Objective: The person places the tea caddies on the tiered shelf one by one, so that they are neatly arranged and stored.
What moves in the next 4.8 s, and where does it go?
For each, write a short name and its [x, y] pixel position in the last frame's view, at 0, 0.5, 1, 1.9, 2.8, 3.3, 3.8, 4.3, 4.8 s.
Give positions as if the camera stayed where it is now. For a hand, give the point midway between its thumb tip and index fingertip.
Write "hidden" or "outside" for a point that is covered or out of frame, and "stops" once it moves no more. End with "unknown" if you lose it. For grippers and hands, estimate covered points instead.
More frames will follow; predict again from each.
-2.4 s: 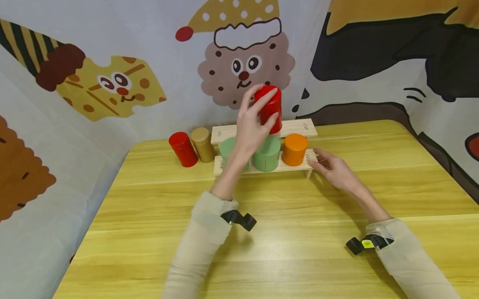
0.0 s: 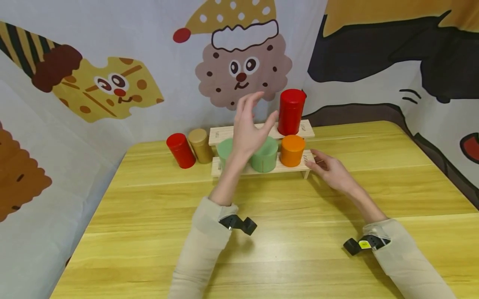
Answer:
smaller red tea caddy: [180, 150] [180, 150] [180, 150] [180, 150] [181, 150] [182, 151] [178, 149] [173, 141] [176, 131]
left hand: [272, 102] [245, 110] [218, 120] [177, 135] [181, 143] [183, 143] [180, 140] [174, 131] [177, 121]

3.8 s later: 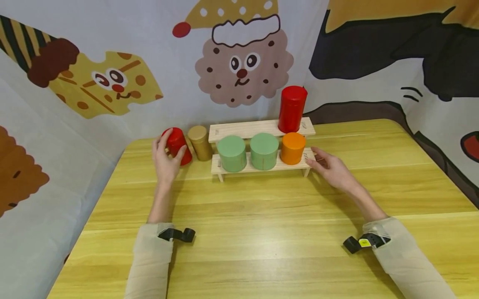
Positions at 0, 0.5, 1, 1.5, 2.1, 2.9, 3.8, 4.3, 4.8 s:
smaller red tea caddy: [177, 146] [172, 138] [176, 127] [202, 121] [235, 115] [253, 112] [259, 112] stops
left hand: [179, 137] [173, 128] [177, 118] [205, 112] [239, 107] [258, 104] [265, 103] [269, 102] [266, 99]

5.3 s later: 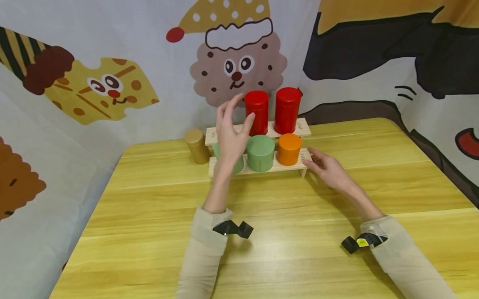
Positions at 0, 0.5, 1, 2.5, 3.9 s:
gold tea caddy: [197, 146] [197, 146] hidden [197, 146] [189, 128]
left hand: [249, 104] [233, 109] [211, 113] [198, 135] [192, 119]

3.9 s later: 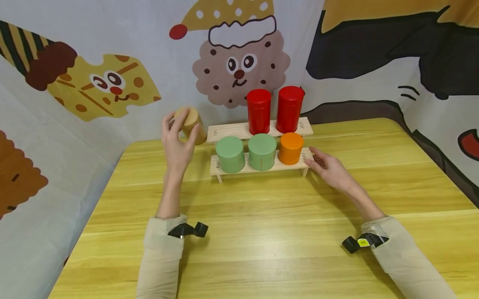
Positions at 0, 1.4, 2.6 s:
gold tea caddy: [192, 125] [222, 116] [225, 114]
left hand: [194, 116] [225, 107] [229, 102]

